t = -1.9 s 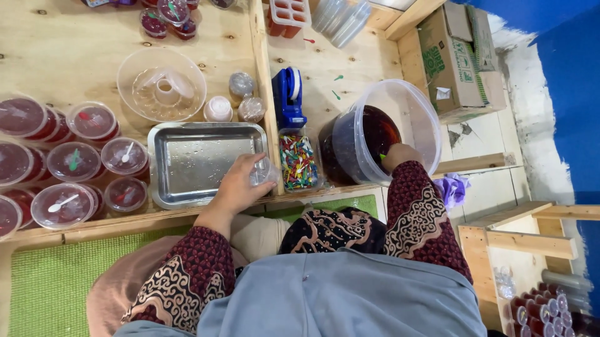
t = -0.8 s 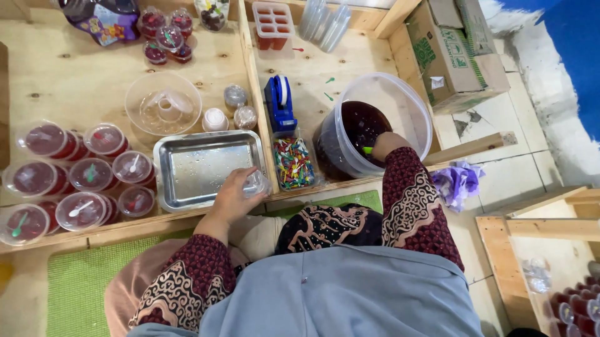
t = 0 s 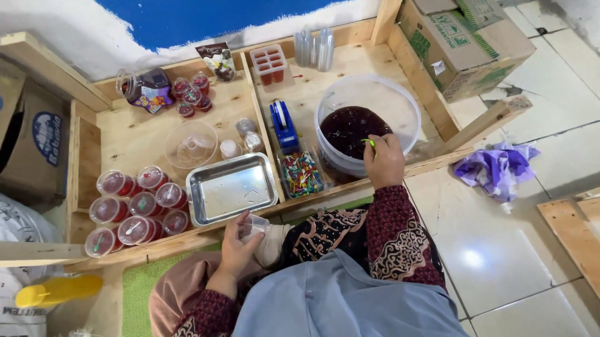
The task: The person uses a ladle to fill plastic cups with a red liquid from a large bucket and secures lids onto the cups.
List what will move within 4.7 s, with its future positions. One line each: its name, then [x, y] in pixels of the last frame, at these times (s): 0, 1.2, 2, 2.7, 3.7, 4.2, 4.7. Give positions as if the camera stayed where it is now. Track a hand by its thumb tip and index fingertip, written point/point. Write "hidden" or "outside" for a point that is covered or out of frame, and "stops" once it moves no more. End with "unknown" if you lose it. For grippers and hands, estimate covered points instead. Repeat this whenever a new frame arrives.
small clear plastic cup: [253, 227] [297, 230] [350, 134] stops
green plastic ladle: [369, 143] [372, 154] [413, 129] [402, 126] [408, 125] [378, 148] [406, 129]
left hand: [265, 235]/[248, 212] [301, 243]/[295, 212] [361, 147]/[347, 110] stops
right hand: [368, 143]/[370, 137] [384, 144]/[387, 145] [418, 144]/[429, 145] [401, 155]/[413, 154] [401, 144]/[409, 141] [378, 145]/[386, 141] [413, 140]/[423, 141]

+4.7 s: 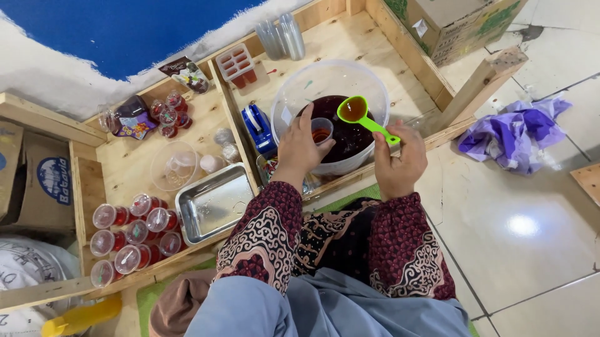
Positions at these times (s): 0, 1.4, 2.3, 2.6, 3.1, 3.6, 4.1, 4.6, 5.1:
green plastic ladle: [365, 119] [335, 128] [350, 138] [353, 135] [355, 118] [341, 127] [335, 131] [332, 129] [336, 126]
right hand: [375, 131]/[389, 130] [342, 175]/[356, 172] [352, 134]/[358, 129] [362, 130]/[374, 127] [373, 140]/[389, 138] [357, 157]/[375, 155] [339, 166]/[355, 162] [335, 163]/[345, 159] [354, 152]/[361, 150]

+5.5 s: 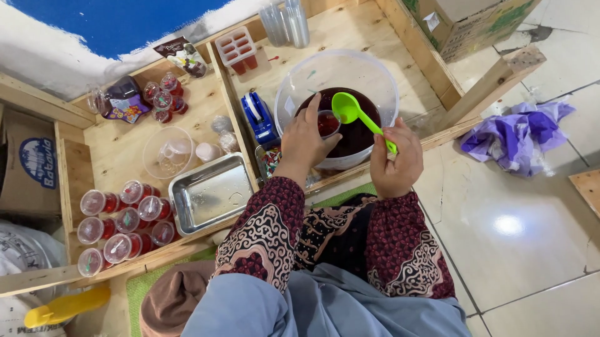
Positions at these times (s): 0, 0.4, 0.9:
green plastic ladle: [360, 116] [363, 139] [365, 145]
right hand: [378, 133]/[385, 134] [370, 124]/[373, 123] [369, 132]/[375, 131]

